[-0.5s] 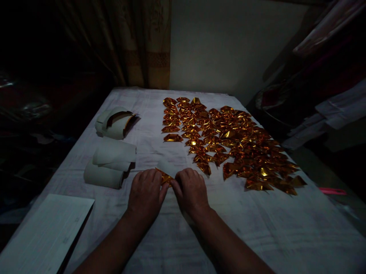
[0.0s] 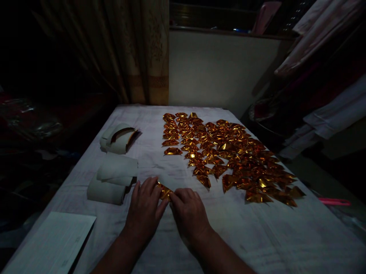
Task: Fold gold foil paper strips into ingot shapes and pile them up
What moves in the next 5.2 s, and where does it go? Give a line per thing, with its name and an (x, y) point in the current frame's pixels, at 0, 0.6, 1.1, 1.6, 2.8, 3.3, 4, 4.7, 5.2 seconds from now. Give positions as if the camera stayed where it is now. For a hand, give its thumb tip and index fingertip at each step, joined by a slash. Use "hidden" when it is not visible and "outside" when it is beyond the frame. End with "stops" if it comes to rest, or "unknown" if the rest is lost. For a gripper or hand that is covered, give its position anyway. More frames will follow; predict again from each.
gold foil paper piece: (165, 192) (172, 199) (174, 201) (175, 195) (170, 192) (171, 192) (174, 191) stops
left hand: (164, 197)/(163, 192) (160, 204)/(166, 195) (164, 204)/(168, 200) (165, 196)/(166, 200) (164, 193)/(163, 191) (157, 193)/(161, 193) (166, 214)/(170, 192) (161, 209)/(165, 191) (164, 203)/(170, 190)
right hand: (171, 199)/(169, 197) (177, 205)/(174, 196) (179, 204)/(177, 197) (184, 195)/(182, 195) (170, 208)/(171, 186) (176, 209)/(177, 187) stops

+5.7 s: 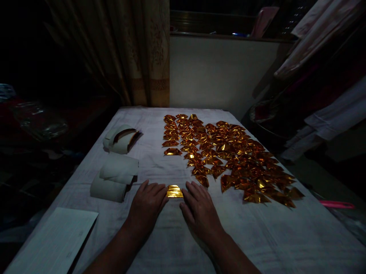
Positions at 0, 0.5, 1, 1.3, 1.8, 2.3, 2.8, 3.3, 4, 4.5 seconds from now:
left hand: (166, 195)/(169, 191) (167, 195)/(169, 189) (168, 196)/(173, 189) (171, 205)/(176, 187) (170, 205)/(178, 196) (166, 200)/(166, 201) (167, 203)/(164, 207) (168, 204)/(165, 206) stops
right hand: (183, 202)/(180, 190) (183, 197)/(179, 193) (186, 203)/(181, 200) (184, 206)/(179, 208) (177, 207)/(175, 211) (176, 210)/(173, 210) (176, 209)/(174, 207) (176, 202)/(175, 203) (175, 200)/(176, 203) (179, 199)/(178, 201)

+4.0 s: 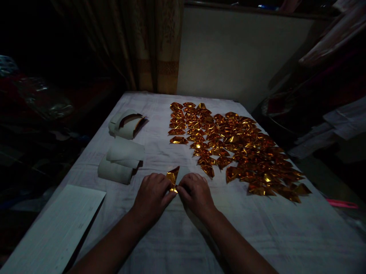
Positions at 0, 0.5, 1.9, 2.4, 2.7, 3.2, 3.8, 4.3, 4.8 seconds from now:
left hand: (173, 191)/(170, 192) (174, 190)/(170, 191) (166, 188)/(171, 189) (174, 191)/(171, 189) (176, 189)/(172, 187) (180, 189)/(173, 186) (179, 191)/(173, 185) (172, 189)/(172, 187) (166, 191)/(171, 184)
right hand: (179, 186)/(181, 189) (183, 186)/(182, 187) (188, 180)/(182, 178) (188, 193)/(184, 193) (185, 190)/(184, 190) (185, 188)/(186, 189) (188, 186)/(188, 189) (183, 191)/(178, 187) (178, 198)/(177, 189)

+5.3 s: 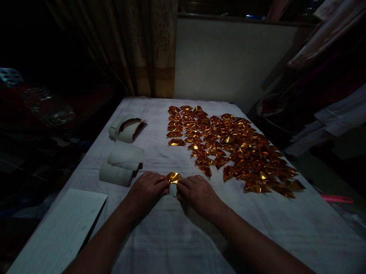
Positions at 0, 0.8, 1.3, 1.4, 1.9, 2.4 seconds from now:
left hand: (169, 190)/(171, 184) (167, 181)/(166, 183) (166, 176)/(165, 179) (166, 176)/(165, 179) (166, 178)/(168, 176) (170, 190)/(173, 175)
right hand: (178, 195)/(177, 188) (185, 182)/(183, 185) (185, 179)/(182, 178) (180, 183)/(177, 175) (179, 193)/(179, 176) (179, 194)/(179, 176)

